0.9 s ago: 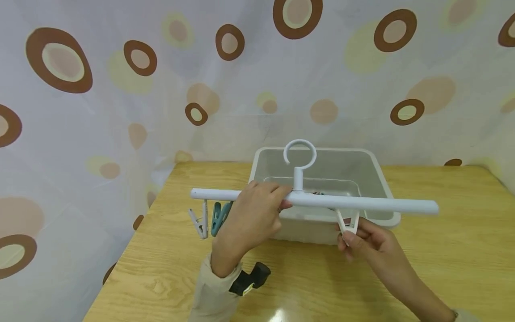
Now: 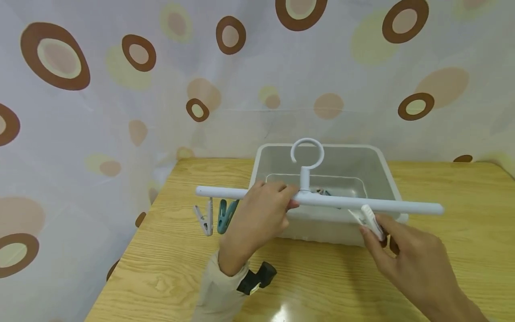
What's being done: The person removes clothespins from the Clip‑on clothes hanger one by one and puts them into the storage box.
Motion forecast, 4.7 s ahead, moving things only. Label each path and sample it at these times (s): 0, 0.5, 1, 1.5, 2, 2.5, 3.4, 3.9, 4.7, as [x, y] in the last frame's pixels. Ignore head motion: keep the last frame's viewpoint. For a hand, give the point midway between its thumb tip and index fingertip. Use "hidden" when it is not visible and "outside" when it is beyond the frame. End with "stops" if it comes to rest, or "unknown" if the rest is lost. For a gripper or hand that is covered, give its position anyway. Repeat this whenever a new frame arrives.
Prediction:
white clothespin: [370, 223] [371, 225] [371, 227] [377, 221] [414, 198] [440, 190] [471, 176] [470, 159] [449, 156]
right hand: [370, 231] [371, 233] [374, 242] [378, 237] [407, 205] [436, 195] [465, 180] [463, 164] [449, 162]

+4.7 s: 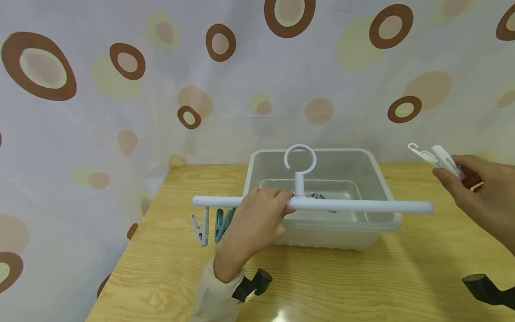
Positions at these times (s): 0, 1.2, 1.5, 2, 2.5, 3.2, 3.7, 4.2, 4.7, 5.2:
white clothespin: [439, 158] [407, 159] [401, 159] [393, 159] [387, 159] [373, 165] [362, 169] [359, 171] [351, 172] [339, 182]
right hand: [440, 164] [409, 170] [404, 167] [398, 170] [392, 169] [377, 171] [367, 174] [364, 175] [354, 176] [345, 182]

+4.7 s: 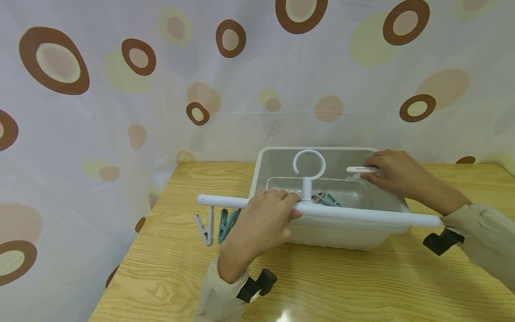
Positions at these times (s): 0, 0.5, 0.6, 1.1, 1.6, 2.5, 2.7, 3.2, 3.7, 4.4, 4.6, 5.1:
white clip-on clothes hanger: [307, 208] [306, 208] [306, 208] [309, 209] [314, 200] [327, 183] [332, 185] [340, 193] [344, 177] stops
white clothespin: [361, 171] [349, 180] [346, 197] stops
peach clothespin: hidden hidden hidden hidden hidden hidden hidden hidden [293, 201] [290, 192] [290, 191] [284, 193]
teal clothespin: [226, 225] [225, 226] [225, 226] [229, 225] [234, 218] [247, 205] [250, 206] [255, 218] [260, 196] [260, 187] stops
left hand: [303, 208] [303, 210] [303, 210] [304, 210] [310, 200] [321, 186] [326, 187] [327, 190] [298, 229] [305, 192] [297, 193] [291, 197]
right hand: [364, 175] [353, 181] [354, 182] [358, 181] [378, 164] [374, 185] [373, 188] [376, 190] [380, 175] stops

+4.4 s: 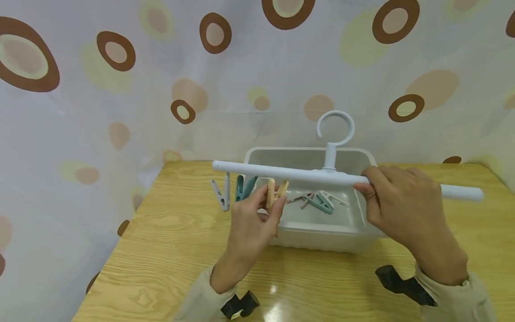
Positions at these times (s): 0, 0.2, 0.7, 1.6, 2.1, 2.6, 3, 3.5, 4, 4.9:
white clip-on clothes hanger: [329, 177] [327, 181] [328, 177] [332, 182] [334, 181] [344, 185] [349, 188] [360, 192] [366, 196] [372, 198]
peach clothespin: [274, 196] [275, 194] [269, 197] [264, 194] [254, 193] [248, 188] [236, 170] [233, 159] [238, 154] [256, 143]
teal clothespin: [243, 191] [242, 196] [245, 193] [245, 191] [254, 200] [263, 210] [266, 212] [274, 217] [278, 222] [280, 226]
left hand: [290, 196] [282, 197] [275, 201] [272, 199] [263, 198] [257, 192] [247, 178] [244, 167] [248, 162] [263, 151]
right hand: [366, 182] [363, 184] [363, 182] [368, 183] [370, 183] [381, 187] [386, 191] [397, 194] [404, 199] [413, 200]

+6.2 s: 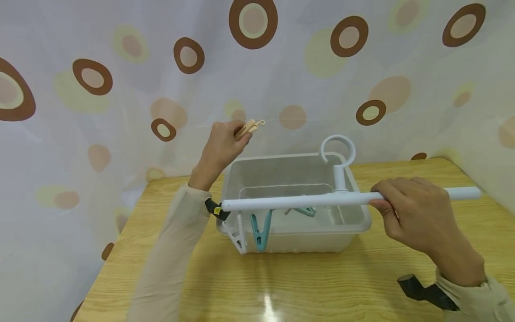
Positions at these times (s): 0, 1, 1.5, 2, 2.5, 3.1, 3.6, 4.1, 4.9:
peach clothespin: [249, 128] [268, 162] [267, 182] [264, 187] [263, 219] stops
left hand: [256, 136] [273, 167] [273, 185] [265, 187] [262, 179] [265, 158] [265, 151] [264, 155] [265, 171]

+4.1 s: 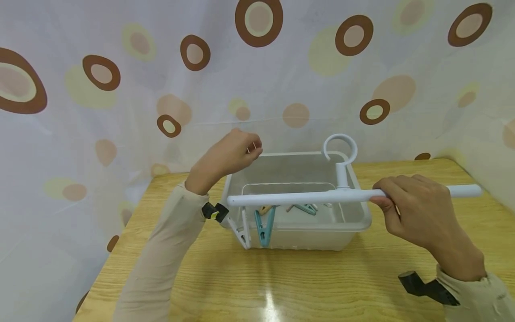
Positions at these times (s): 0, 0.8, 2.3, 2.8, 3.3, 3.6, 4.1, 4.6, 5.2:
teal clothespin: [264, 230] [264, 230] [264, 231] [265, 227] [267, 224] [266, 225] [272, 229] [266, 217] [265, 213]
left hand: [267, 152] [268, 167] [272, 201] [280, 224] [280, 257] [282, 245] [284, 212] [286, 209] [272, 210]

